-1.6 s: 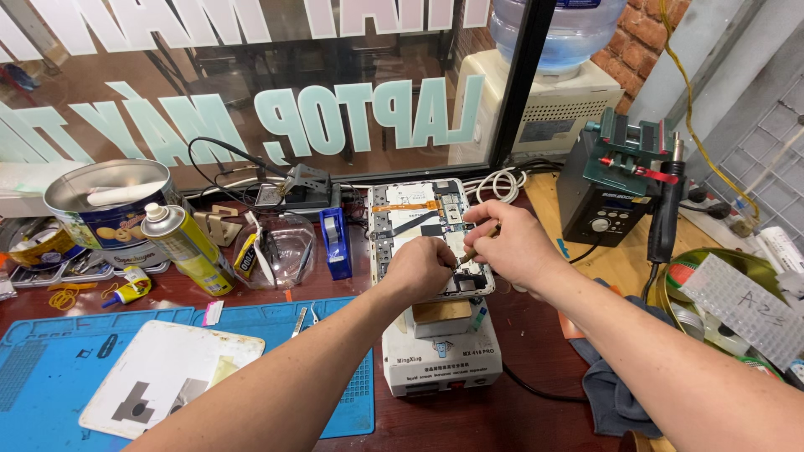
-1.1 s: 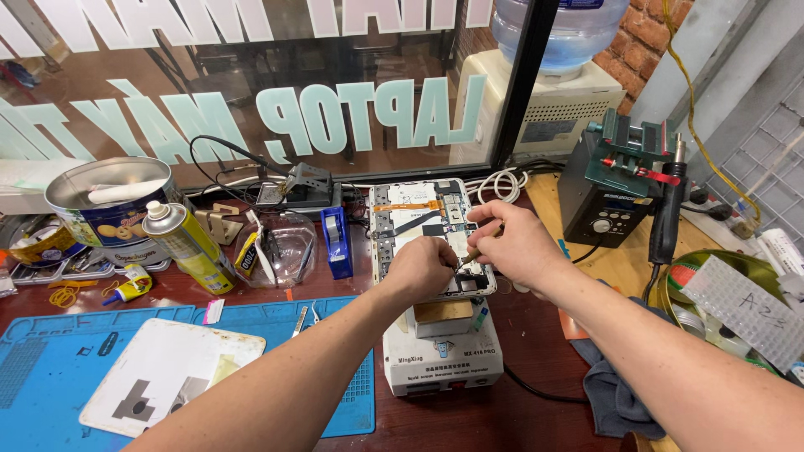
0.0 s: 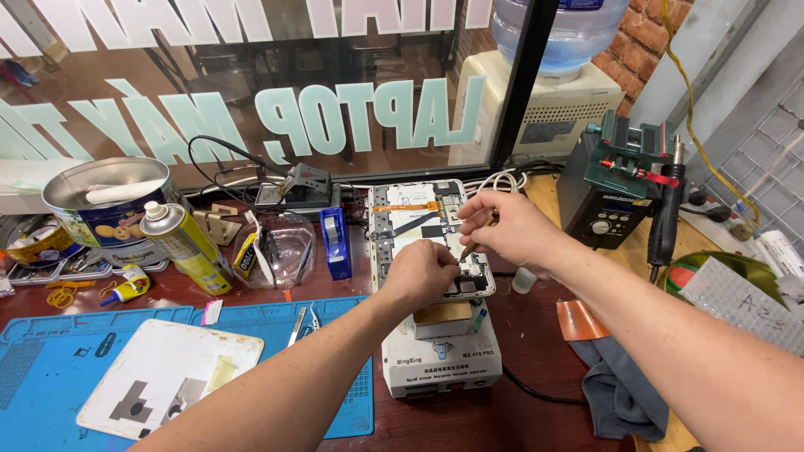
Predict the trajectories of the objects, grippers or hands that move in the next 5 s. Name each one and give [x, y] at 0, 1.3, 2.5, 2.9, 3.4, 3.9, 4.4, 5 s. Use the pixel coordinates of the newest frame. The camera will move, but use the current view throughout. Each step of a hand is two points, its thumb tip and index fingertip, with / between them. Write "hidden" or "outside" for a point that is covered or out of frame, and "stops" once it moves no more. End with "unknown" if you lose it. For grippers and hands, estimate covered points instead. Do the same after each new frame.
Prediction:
brass precision screwdriver: [475, 240] [436, 241] [425, 263] [424, 270] [415, 274] [412, 283] stops
left hand: [452, 272]/[453, 271] [296, 283]/[300, 282] [400, 290]/[399, 288] [405, 296]/[402, 288] [405, 296]/[400, 292] [404, 297]/[399, 293] [383, 280]/[360, 248] [408, 307]/[406, 292]
right hand: [472, 233]/[462, 219] [433, 233]/[430, 218] [423, 248]/[413, 235] [423, 253]/[411, 243] [411, 260]/[406, 251] [399, 263]/[412, 262] [401, 267]/[396, 264] [406, 268]/[392, 261]

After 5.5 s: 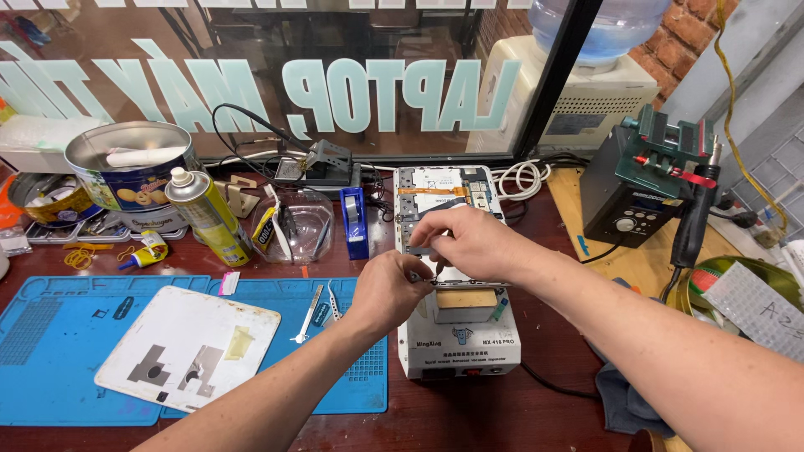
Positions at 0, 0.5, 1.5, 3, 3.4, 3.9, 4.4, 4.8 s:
brass precision screwdriver: [441, 264] [447, 252] [488, 252] [465, 244] [489, 239] [509, 241] [511, 249] [500, 258]
left hand: [429, 288]/[429, 278] [428, 287]/[429, 278] [269, 287]/[273, 290] [277, 296]/[270, 295] [284, 280]/[285, 279] [390, 217]/[393, 209] [453, 289]/[460, 259] [466, 289]/[466, 266]
right hand: [434, 245]/[416, 242] [448, 240]/[426, 234] [488, 240]/[478, 229] [466, 227]/[462, 221] [493, 219]/[497, 210] [527, 233]/[532, 221] [513, 241]/[517, 217] [504, 251]/[502, 227]

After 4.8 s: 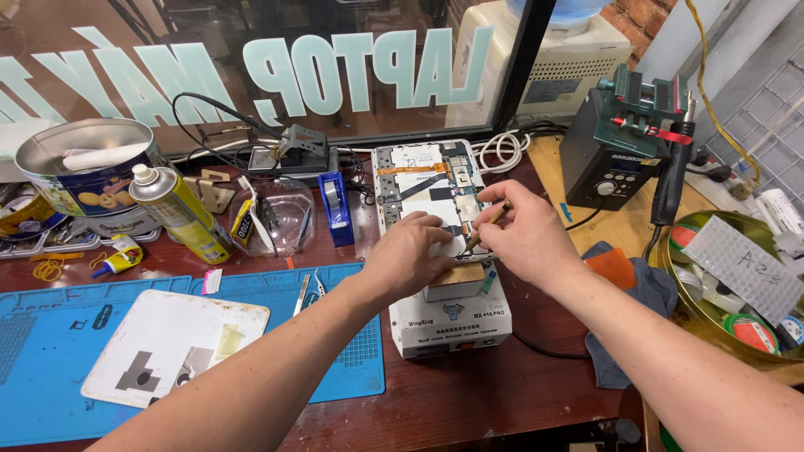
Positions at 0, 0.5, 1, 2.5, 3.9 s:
brass precision screwdriver: [482, 231] [487, 229] [481, 232] hidden [476, 253]
left hand: [451, 265]/[450, 242] [450, 264]/[447, 243] [449, 265]/[445, 245] [444, 258]/[456, 251] [283, 259]/[286, 258]
right hand: [485, 224]/[482, 200] [488, 224]/[484, 198] [479, 223]/[480, 203] [463, 225]/[442, 218] [473, 224]/[466, 209]

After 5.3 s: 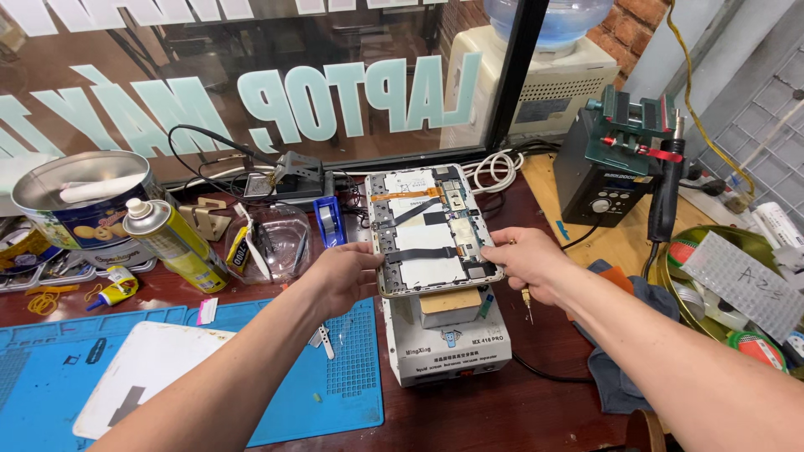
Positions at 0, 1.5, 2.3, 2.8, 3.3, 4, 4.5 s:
brass precision screwdriver: [525, 293] [421, 230] [410, 233] hidden hidden [399, 233] [393, 234]
opened tablet with exposed circuitry: [430, 227] [433, 249] stops
left hand: [382, 254]/[391, 252] [398, 263]/[397, 255] [393, 261]/[396, 257] [393, 260]/[396, 258] [393, 257]/[396, 258] [393, 262]/[398, 258] [380, 262]/[368, 250]
right hand: [481, 250]/[479, 246] [418, 216]/[421, 207] [409, 219]/[406, 214] [384, 227]/[386, 223] [384, 233]/[370, 231] [394, 224]/[386, 215] [395, 227]/[387, 222]

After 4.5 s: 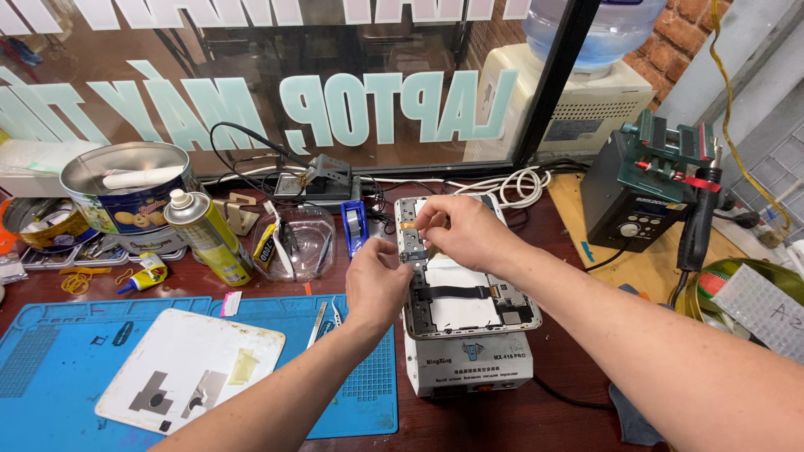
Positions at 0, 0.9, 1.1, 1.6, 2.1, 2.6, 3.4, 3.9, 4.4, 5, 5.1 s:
brass precision screwdriver: [427, 242] [481, 237] [520, 237] [576, 240] [563, 274] [554, 281] [536, 262] [539, 263] stops
left hand: [410, 269]/[399, 256] [306, 292]/[302, 295] [290, 300]/[284, 305] [296, 302]/[285, 305] [312, 279]/[301, 267] [417, 260]/[418, 265] [417, 267]/[412, 271] stops
right hand: [430, 236]/[422, 230] [489, 218]/[493, 205] [525, 216]/[532, 205] [589, 220]/[596, 209] [563, 240]/[557, 246] [522, 268]/[524, 271] [516, 270]/[524, 275] [521, 266]/[525, 278] [518, 268]/[523, 278] stops

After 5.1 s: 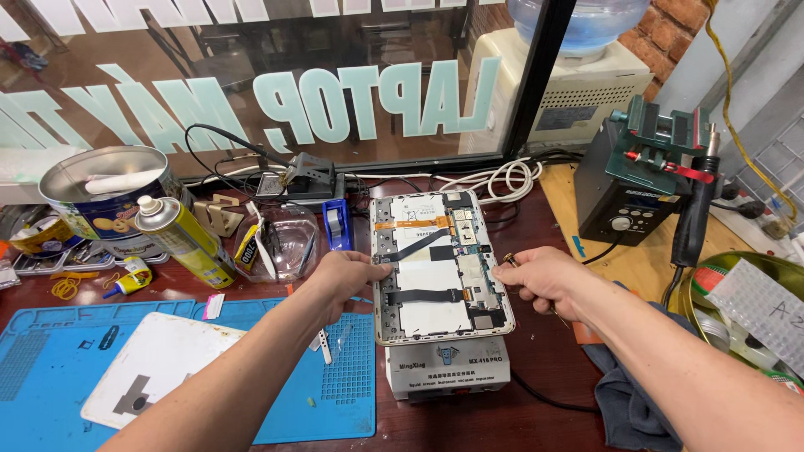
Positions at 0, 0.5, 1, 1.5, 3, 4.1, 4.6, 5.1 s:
brass precision screwdriver: [518, 267] [517, 264] [516, 266] [519, 235] [484, 233] [390, 229] stops
left hand: [389, 268]/[384, 271] [387, 262]/[382, 267] [384, 263]/[384, 267] [397, 256]/[389, 237] [370, 254]/[384, 259] stops
right hand: [493, 274]/[501, 280] [493, 270]/[499, 278] [494, 272]/[501, 280] [496, 247]/[504, 257] [477, 196]/[472, 219] [391, 211]/[393, 204] stops

